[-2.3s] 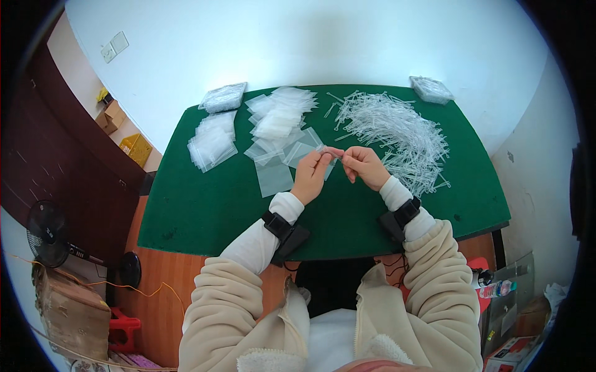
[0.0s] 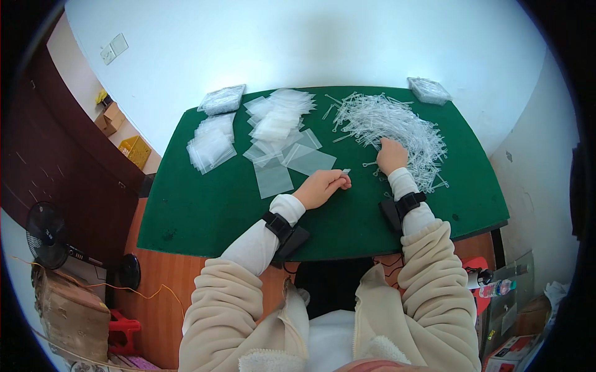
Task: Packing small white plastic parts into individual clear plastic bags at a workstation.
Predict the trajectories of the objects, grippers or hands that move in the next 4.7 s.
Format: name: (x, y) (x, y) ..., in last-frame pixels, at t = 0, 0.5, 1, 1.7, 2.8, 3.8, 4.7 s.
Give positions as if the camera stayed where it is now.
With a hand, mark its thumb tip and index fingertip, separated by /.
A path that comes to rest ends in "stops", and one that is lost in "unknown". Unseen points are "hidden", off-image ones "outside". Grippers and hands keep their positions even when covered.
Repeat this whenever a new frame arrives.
bundle of white plastic parts: (344, 173) (344, 173) (344, 173) (321, 151) (327, 157) (340, 166) (338, 165)
white plastic looped pin: hidden hidden (370, 151) (345, 144) (330, 157) hidden hidden
right hand: (383, 150)/(383, 147) (379, 151)/(379, 150) (372, 152)/(372, 148) (353, 145)/(353, 152) (336, 163)/(326, 164) (360, 156)/(359, 152) (372, 159)/(373, 160)

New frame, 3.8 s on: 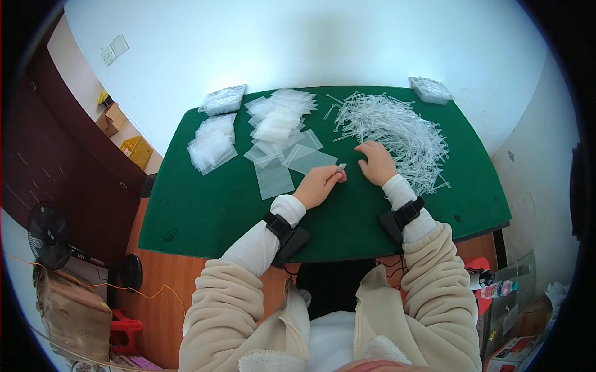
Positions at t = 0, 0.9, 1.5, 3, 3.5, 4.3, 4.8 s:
bundle of white plastic parts: (340, 167) (339, 166) (334, 161) (341, 170) (341, 171) (331, 161) (324, 154)
white plastic looped pin: hidden (371, 162) (352, 166) (343, 169) hidden hidden hidden
white plastic looped pin: hidden hidden hidden hidden hidden (371, 163) (353, 162)
right hand: (360, 157)/(359, 152) (373, 159)/(374, 160) (355, 152)/(353, 148) (348, 168)/(346, 165) (349, 169)/(347, 167) (373, 163)/(374, 163) (351, 155)/(352, 155)

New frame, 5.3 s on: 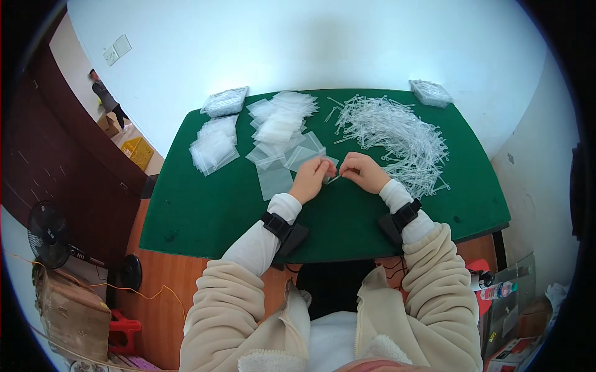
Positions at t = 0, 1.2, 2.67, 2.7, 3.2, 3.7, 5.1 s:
bundle of white plastic parts: (324, 159) (338, 167) (318, 154) (311, 152) (301, 154) (303, 155) (315, 157)
clear zip bag: (305, 160) (305, 160) (305, 160) (305, 160) (319, 170) (352, 191) (342, 165)
white plastic looped pin: (335, 178) (340, 166) hidden hidden hidden hidden hidden
left hand: (326, 162)/(332, 164) (340, 177)/(344, 178) (331, 165)/(335, 166) (322, 159)/(326, 160) (292, 144)/(299, 142) (294, 145)/(300, 143) (306, 148)/(313, 148)
right hand: (346, 174)/(345, 171) (346, 163)/(344, 158) (343, 167)/(341, 149) (340, 171)/(337, 152) (341, 181)/(337, 179) (353, 181)/(348, 174) (339, 178)/(339, 142)

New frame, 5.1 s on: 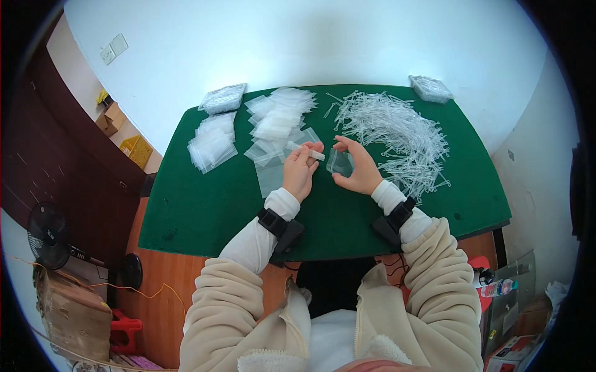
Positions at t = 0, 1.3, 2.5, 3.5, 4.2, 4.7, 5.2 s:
bundle of white plastic parts: (314, 154) (322, 165) (318, 161) (323, 167) stops
clear zip bag: (340, 163) (343, 193) (338, 196) (336, 198) (339, 195) (340, 192) (347, 204)
left hand: (304, 145)/(312, 145) (322, 155)/(328, 155) (312, 148)/(320, 151) (318, 154)/(325, 157) (318, 151)/(325, 154) (322, 154)/(328, 158) (333, 171)/(335, 172)
right hand: (338, 175)/(338, 138) (337, 173)/(336, 167) (335, 174)/(338, 171) (334, 175)/(337, 172) (338, 168)/(339, 165) (340, 165)/(342, 161) (358, 186)/(342, 194)

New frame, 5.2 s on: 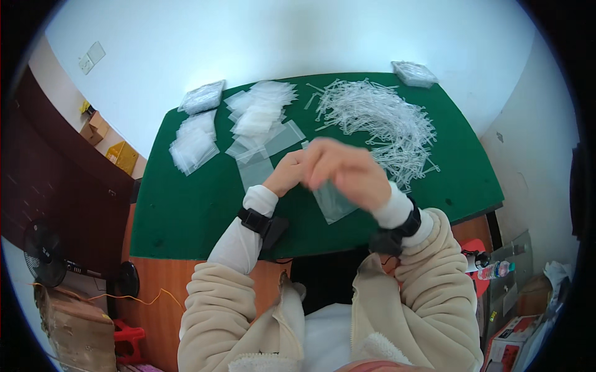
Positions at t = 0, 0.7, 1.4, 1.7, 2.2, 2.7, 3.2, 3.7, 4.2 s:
bundle of white plastic parts: (314, 160) (318, 163) (328, 168) (334, 161) (327, 170) (305, 146) (318, 144) (317, 151) (317, 157)
clear zip bag: (333, 199) (340, 192) (342, 196) (344, 187) (328, 175) (305, 144) (319, 144) (303, 144) (317, 157)
left hand: (320, 162)/(322, 163) (322, 158)/(326, 163) (330, 165)/(334, 164) (330, 169)/(331, 167) (319, 157)/(317, 153) (293, 134)/(290, 131) (298, 140)/(299, 141) (292, 137)/(295, 138) (284, 129)/(285, 128)
right hand: (345, 180)/(328, 188) outside (313, 145)/(320, 143) (323, 146)/(331, 147) (325, 136)/(322, 133) (319, 149)/(319, 151) (331, 128)/(335, 136) (322, 143)/(320, 134) (324, 146)/(322, 149)

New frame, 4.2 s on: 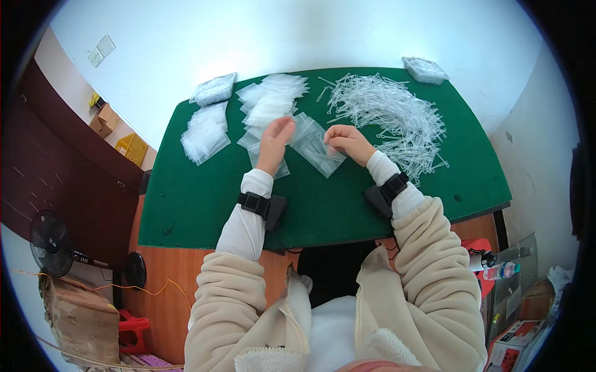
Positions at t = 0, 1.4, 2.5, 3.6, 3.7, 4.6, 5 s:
bundle of white plastic parts: (321, 152) (323, 144) (329, 169) (338, 174) (338, 173) (337, 165) (337, 164)
clear zip bag: (321, 152) (323, 143) (329, 169) (337, 173) (337, 172) (337, 164) (338, 161)
left hand: (289, 123)/(290, 122) (290, 123)/(288, 117) (320, 146)/(320, 150) (318, 150)/(316, 148) (318, 150)/(315, 148) (318, 144)/(320, 139) (322, 147)/(323, 146)

